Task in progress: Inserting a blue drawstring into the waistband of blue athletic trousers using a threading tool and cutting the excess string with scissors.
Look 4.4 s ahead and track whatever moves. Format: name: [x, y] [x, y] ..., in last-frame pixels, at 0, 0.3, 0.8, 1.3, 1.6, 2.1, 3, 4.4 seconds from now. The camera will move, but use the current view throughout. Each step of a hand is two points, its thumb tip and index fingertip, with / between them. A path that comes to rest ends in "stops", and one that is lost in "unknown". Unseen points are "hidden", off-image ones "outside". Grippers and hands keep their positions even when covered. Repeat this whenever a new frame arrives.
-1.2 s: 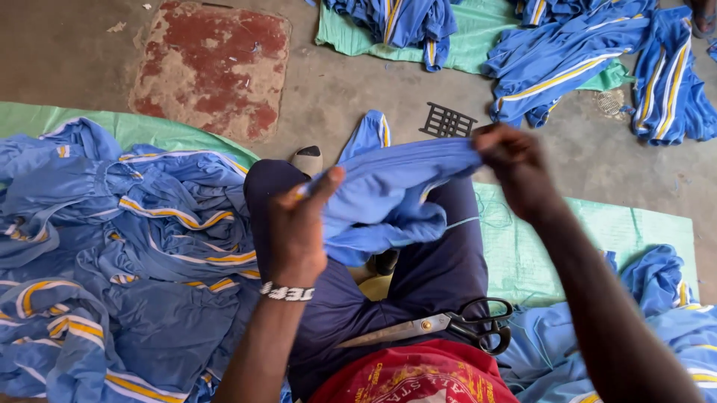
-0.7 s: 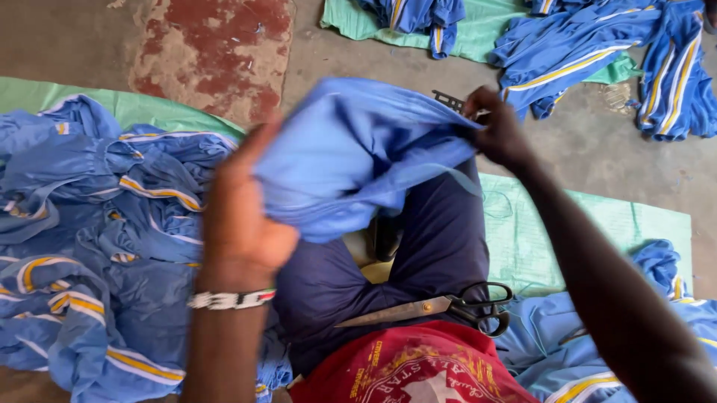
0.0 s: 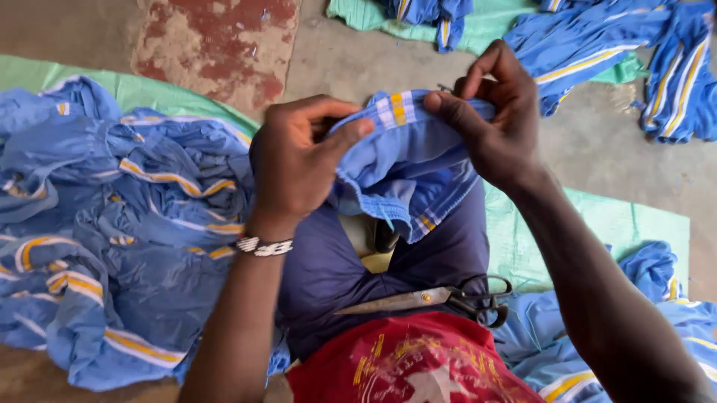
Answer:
blue athletic trousers with yellow and white stripes: [403, 162] [399, 183] [403, 200] [404, 197] [394, 196] [401, 173] [452, 136] [415, 180]
light blue drawstring: hidden hidden hidden hidden hidden [472, 185] hidden [378, 199]
left hand: [368, 125]/[363, 111] [362, 161]/[378, 141] [396, 170]/[395, 169] [395, 178]/[401, 184] [398, 168]/[400, 179] [352, 152]/[351, 160] [428, 80]/[446, 100] [390, 146]/[390, 159]
right hand: [429, 103]/[468, 92] [398, 141]/[406, 130] [392, 171]/[389, 157] [418, 148]/[425, 150] [399, 138]/[396, 150] [490, 104]/[497, 113] [488, 160]/[503, 55] [427, 135]/[423, 153]

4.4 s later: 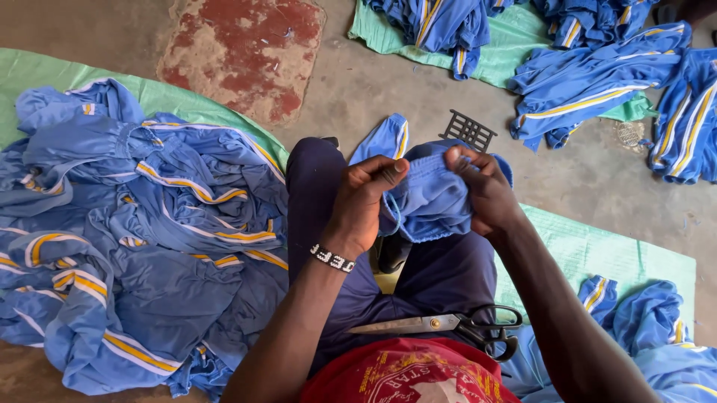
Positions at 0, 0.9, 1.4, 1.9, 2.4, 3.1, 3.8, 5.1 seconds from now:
blue athletic trousers with yellow and white stripes: [431, 196] [430, 179] [451, 161] [427, 217] [331, 191] [417, 197] [391, 166] [489, 208]
light blue drawstring: [393, 213] hidden hidden [446, 204] [441, 215] [444, 210] [449, 201] [524, 251]
thin metal threading tool: hidden hidden [457, 127] [463, 191] [479, 160] [511, 99] [459, 91] hidden
left hand: [409, 162]/[408, 174] [399, 121]/[412, 138] [466, 171]/[442, 143] [426, 181]/[422, 193] [249, 135]/[262, 133] [389, 160]/[402, 138] [355, 127]/[339, 128] [324, 37]/[342, 9]
right hand: [445, 153]/[440, 170] [449, 144]/[428, 141] [502, 121]/[458, 120] [503, 135]/[491, 157] [661, 134]/[664, 153] [476, 173]/[498, 148] [407, 169]/[437, 124] unknown

